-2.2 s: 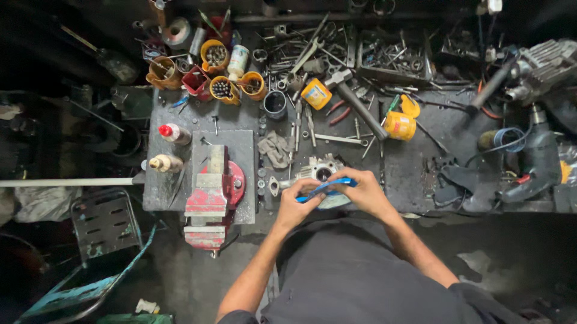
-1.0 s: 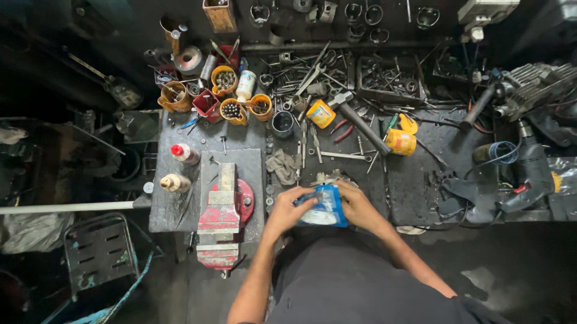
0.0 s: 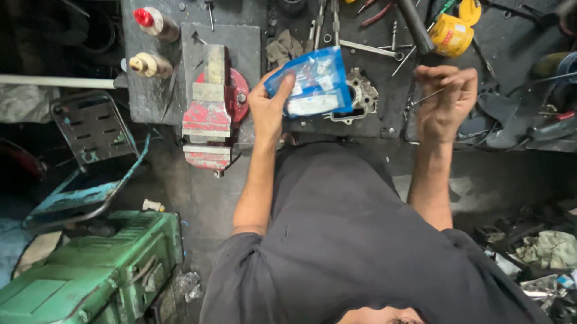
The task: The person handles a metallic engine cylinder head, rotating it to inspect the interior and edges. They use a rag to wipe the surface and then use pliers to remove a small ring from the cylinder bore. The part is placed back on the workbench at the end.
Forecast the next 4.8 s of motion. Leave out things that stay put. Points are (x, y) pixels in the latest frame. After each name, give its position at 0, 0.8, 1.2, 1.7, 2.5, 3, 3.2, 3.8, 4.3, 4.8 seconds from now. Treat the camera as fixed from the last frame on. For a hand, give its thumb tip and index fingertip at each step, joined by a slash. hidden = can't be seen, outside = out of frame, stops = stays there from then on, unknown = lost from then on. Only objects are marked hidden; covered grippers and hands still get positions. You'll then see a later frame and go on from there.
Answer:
blue plastic parts bag: (311, 84) (369, 55) (365, 42) (357, 40) outside (225, 16) (225, 16) (225, 16) hidden hidden
metal engine cylinder head: (358, 97) (358, 97) (358, 97) (358, 97) (358, 97) (358, 97) (352, 90) (344, 101) (344, 108) (345, 106)
thin steel engine valve: (426, 97) hidden hidden hidden hidden hidden hidden hidden hidden (355, 88)
left hand: (291, 78)/(286, 68) (347, 78)/(339, 68) (345, 60)/(339, 52) (342, 69)/(344, 73) (261, 38)/(270, 42) (344, 64)/(347, 65) (322, 73)/(320, 74) (327, 115)/(300, 110) (328, 128)/(314, 128) (332, 122)/(328, 120)
right hand: (456, 82)/(447, 80) (359, 77)/(361, 67) (355, 74)/(357, 65) (376, 67)/(363, 58) (429, 36)/(429, 34) (362, 77)/(361, 61) (386, 74)/(379, 68) (405, 69)/(404, 73) (357, 93)/(365, 77) (356, 90)/(366, 86)

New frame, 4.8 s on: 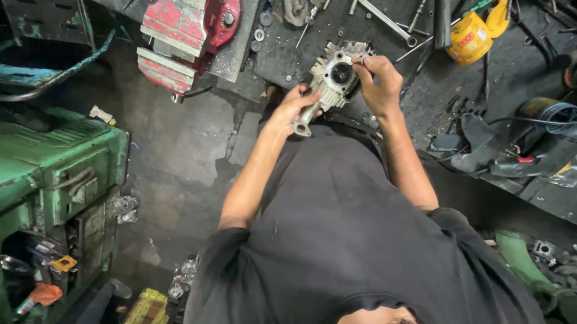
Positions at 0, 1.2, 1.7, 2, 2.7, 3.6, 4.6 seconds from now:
left hand: (320, 90)/(317, 87) (320, 86)/(319, 83) (317, 86)/(309, 81) (314, 92)/(302, 81) (301, 90)/(300, 89) (315, 86)/(310, 80) (308, 91)/(303, 88)
right hand: (355, 64)/(367, 62) (351, 72)/(351, 72) (337, 83)/(348, 72) (325, 97)/(328, 77) (340, 65)/(352, 65) (345, 65)/(353, 63) (343, 84)/(348, 67)

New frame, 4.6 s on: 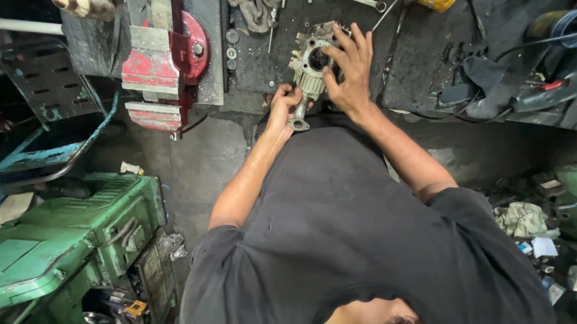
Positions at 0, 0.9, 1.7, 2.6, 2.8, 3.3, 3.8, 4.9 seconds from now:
right hand: (328, 71)/(328, 53) (324, 76)/(329, 55) (329, 74)/(327, 61) (321, 67)/(321, 54) (322, 70)/(322, 58) (325, 69)/(326, 57) (326, 69)/(326, 58) (327, 47)/(327, 42)

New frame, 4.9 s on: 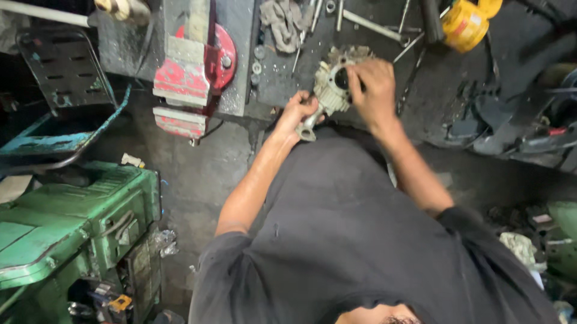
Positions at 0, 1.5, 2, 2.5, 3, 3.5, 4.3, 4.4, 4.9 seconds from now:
metal engine cylinder head: (340, 79) (338, 79) (347, 78) (335, 84) (345, 77) (337, 70) (337, 62) (338, 60) (341, 53)
thin steel engine valve: hidden hidden hidden hidden hidden (356, 85) (373, 61) (392, 47) (369, 54)
left hand: (319, 99)/(313, 97) (319, 106)/(307, 102) (321, 101)/(313, 97) (320, 101)/(309, 95) (301, 72)/(302, 72) (330, 15)/outside (323, 96)/(310, 93) (327, 85)/(315, 84) (335, 76)/(324, 76)
right hand: (347, 70)/(348, 66) (338, 87)/(345, 75) (374, 66)/(380, 54) (347, 87)/(353, 72) (484, 31)/(488, 27) (361, 96)/(368, 95) (381, 60)/(383, 58) (382, 54)/(384, 49) (349, 72)/(346, 62)

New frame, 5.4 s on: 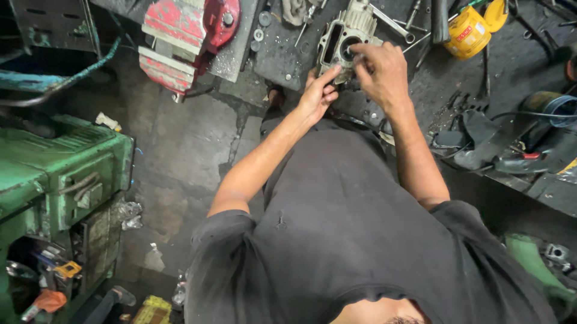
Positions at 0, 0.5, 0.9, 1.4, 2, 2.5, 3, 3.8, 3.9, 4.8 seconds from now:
left hand: (338, 67)/(329, 63) (315, 53)/(308, 52) (322, 71)/(313, 65) (321, 73)/(314, 65) (322, 66)/(315, 58) (326, 69)/(319, 60) (321, 73)/(319, 63) (329, 76)/(321, 66) stops
right hand: (357, 62)/(353, 49) (356, 60)/(357, 44) (356, 68)/(353, 54) (348, 72)/(346, 57) (343, 65)/(346, 49) (338, 59)/(345, 47) (336, 63)/(344, 51) (350, 61)/(353, 54) stops

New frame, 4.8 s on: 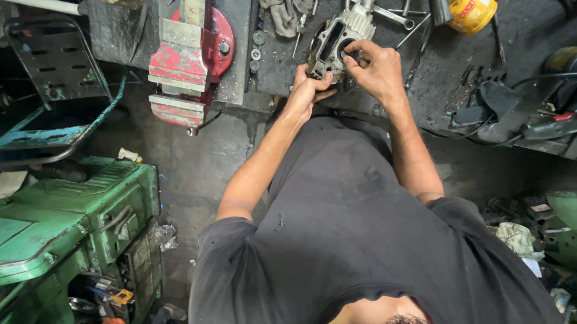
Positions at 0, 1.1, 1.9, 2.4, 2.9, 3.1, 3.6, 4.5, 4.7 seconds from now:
right hand: (347, 57)/(350, 49) (408, 17)/(418, 18) unknown

